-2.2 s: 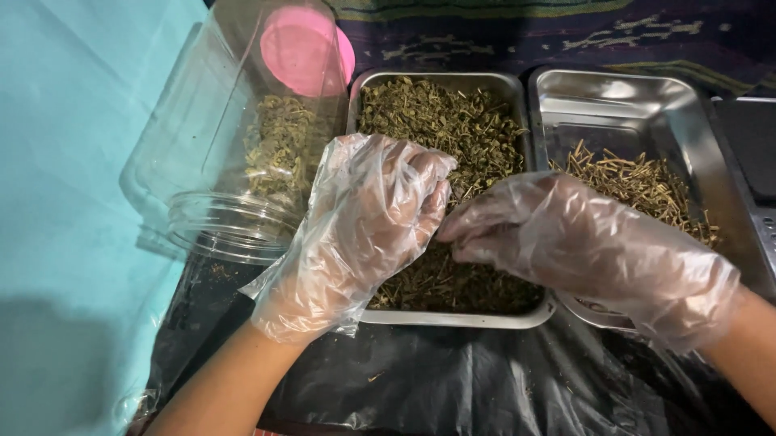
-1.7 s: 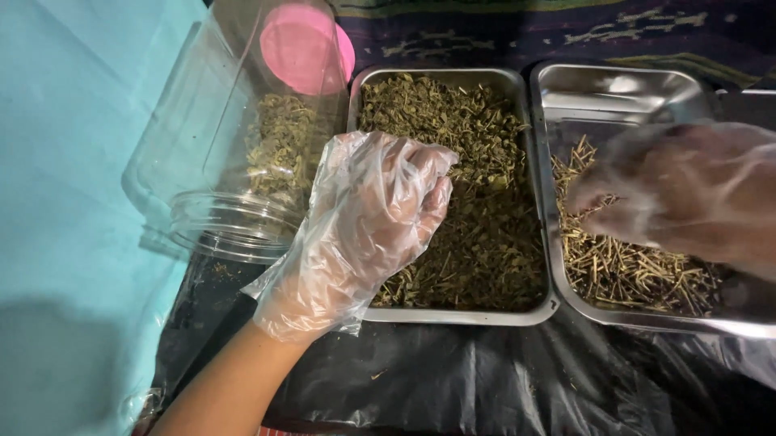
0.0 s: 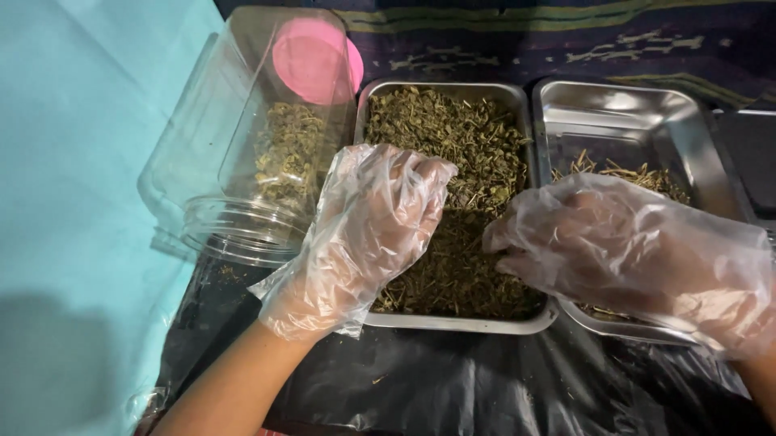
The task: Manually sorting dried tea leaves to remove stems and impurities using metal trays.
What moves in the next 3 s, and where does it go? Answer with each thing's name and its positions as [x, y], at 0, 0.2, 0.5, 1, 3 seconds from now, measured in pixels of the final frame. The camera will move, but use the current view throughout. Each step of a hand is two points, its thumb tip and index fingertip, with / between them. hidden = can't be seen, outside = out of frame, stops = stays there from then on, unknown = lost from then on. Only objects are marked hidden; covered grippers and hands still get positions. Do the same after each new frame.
left hand: [434, 194]/[434, 166] [432, 192]/[441, 169] [435, 187]/[442, 164] [442, 197]/[430, 167] [438, 195]/[450, 188]
right hand: [537, 201]/[512, 202] [531, 225]/[479, 255] [579, 216]/[496, 226] [545, 195]/[488, 197] outside/[705, 134]

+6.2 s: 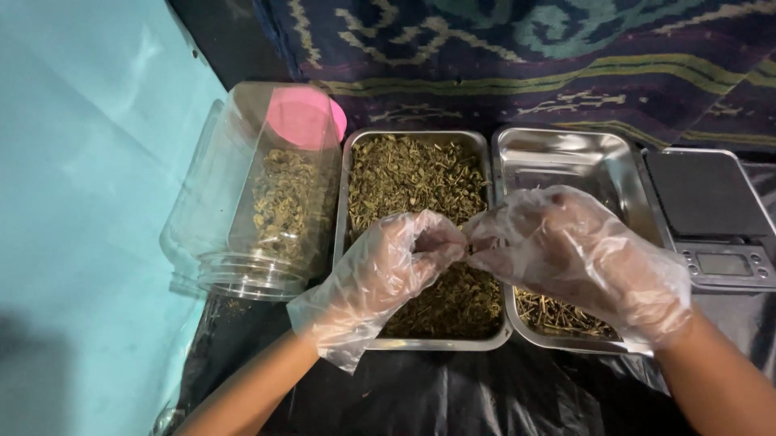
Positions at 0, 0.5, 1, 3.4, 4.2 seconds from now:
dried tea leaf piece: [467, 251] hidden hidden [422, 267] hidden
left hand: [461, 255]/[461, 246] [448, 242]/[457, 233] [432, 225]/[434, 214] [417, 284]/[416, 265] [263, 278]/[253, 274]
right hand: [579, 172]/[475, 231] [580, 204]/[578, 197] [578, 179]/[566, 180] [564, 174]/[526, 148] [617, 163]/[485, 212]

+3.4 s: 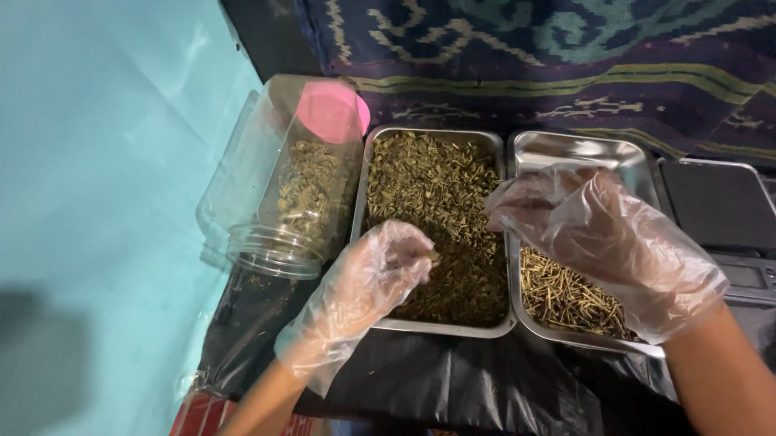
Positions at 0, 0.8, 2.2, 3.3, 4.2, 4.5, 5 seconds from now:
thin tea stem: hidden hidden hidden hidden [468, 237] [483, 231] [509, 222]
left hand: [427, 273]/[427, 254] [282, 262]/[272, 259] [451, 230]/[454, 231] [461, 230]/[460, 227] [464, 252]/[465, 232] [452, 262]/[443, 261] [261, 285]/[284, 268]
right hand: [576, 177]/[539, 149] [626, 164]/[495, 208] [522, 203]/[523, 196] [554, 202]/[525, 199] [521, 219]/[519, 214] [566, 193]/[508, 200] [598, 187]/[528, 179]

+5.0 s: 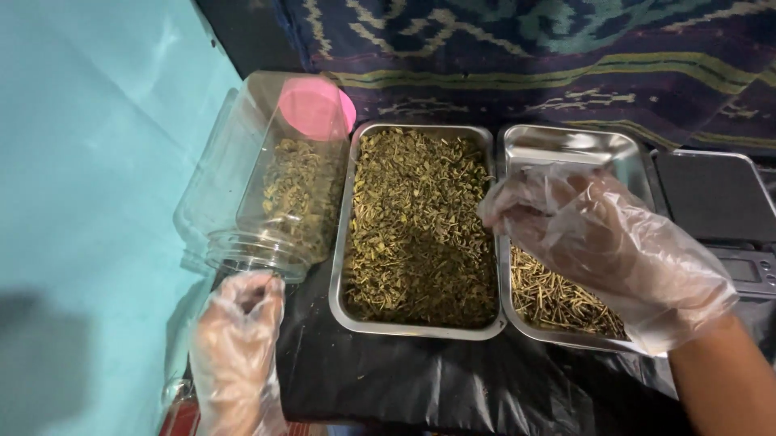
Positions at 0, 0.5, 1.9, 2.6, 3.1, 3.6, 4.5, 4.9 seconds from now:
thin tea stem: [500, 219] [527, 208] hidden hidden hidden hidden hidden hidden
thin tea stem: hidden hidden hidden hidden hidden hidden [464, 241] [537, 216]
left hand: [249, 287]/[272, 270] [280, 275]/[276, 295] [415, 207]/[430, 200] [436, 224]/[433, 224] [417, 202]/[420, 194] [429, 213]/[435, 210] [452, 244]/[416, 231] [435, 222]/[439, 218]
right hand: [589, 183]/[519, 175] [581, 171]/[497, 181] [427, 272]/[411, 276] [460, 242]/[450, 244] [452, 261]/[450, 245] [473, 241]/[463, 236] [472, 249]/[467, 236] [618, 167]/[544, 183]

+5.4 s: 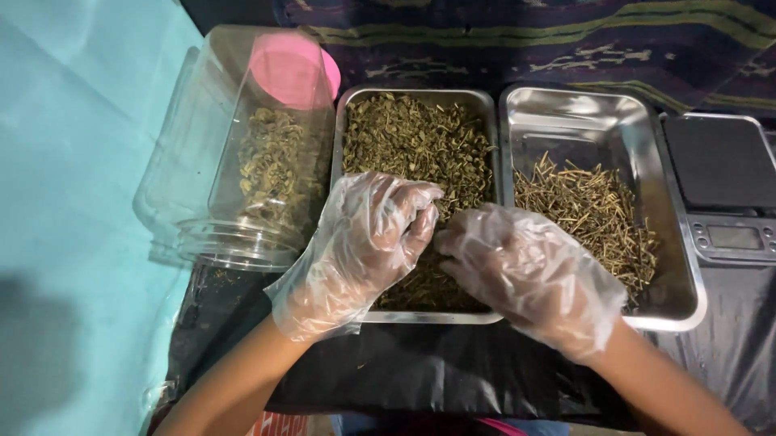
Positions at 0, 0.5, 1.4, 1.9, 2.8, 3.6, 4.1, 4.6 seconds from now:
left hand: [425, 202]/[433, 194] [443, 228]/[436, 215] [410, 217]/[427, 197] [421, 194]/[414, 179] [425, 199]/[424, 185] [425, 237]/[444, 220] [421, 195]/[421, 181] [393, 176]/[407, 159]
right hand: [542, 213]/[490, 186] [467, 243]/[467, 244] [627, 143]/[570, 139] [501, 216]/[487, 211] [483, 211]/[473, 215] [490, 232]/[475, 205] [636, 161]/[603, 166] [468, 198]/[425, 183]

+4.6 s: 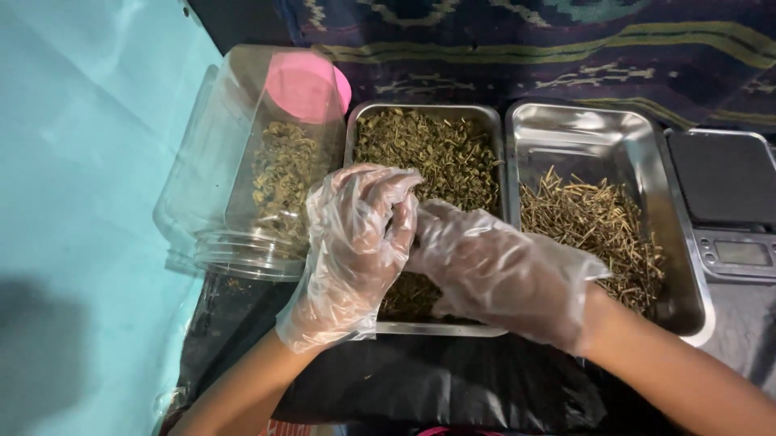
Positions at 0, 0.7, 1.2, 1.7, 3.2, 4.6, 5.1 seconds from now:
left hand: [401, 189]/[415, 173] [400, 191]/[414, 177] [398, 188]/[412, 173] [403, 187]/[414, 169] [405, 192]/[415, 175] [422, 210]/[419, 184] [414, 209]/[420, 190]
right hand: [475, 211]/[432, 196] [510, 187]/[442, 186] [513, 171]/[469, 196] [529, 189]/[454, 203] [587, 169]/[511, 197] [597, 158]/[534, 165] [566, 216]/[559, 216]

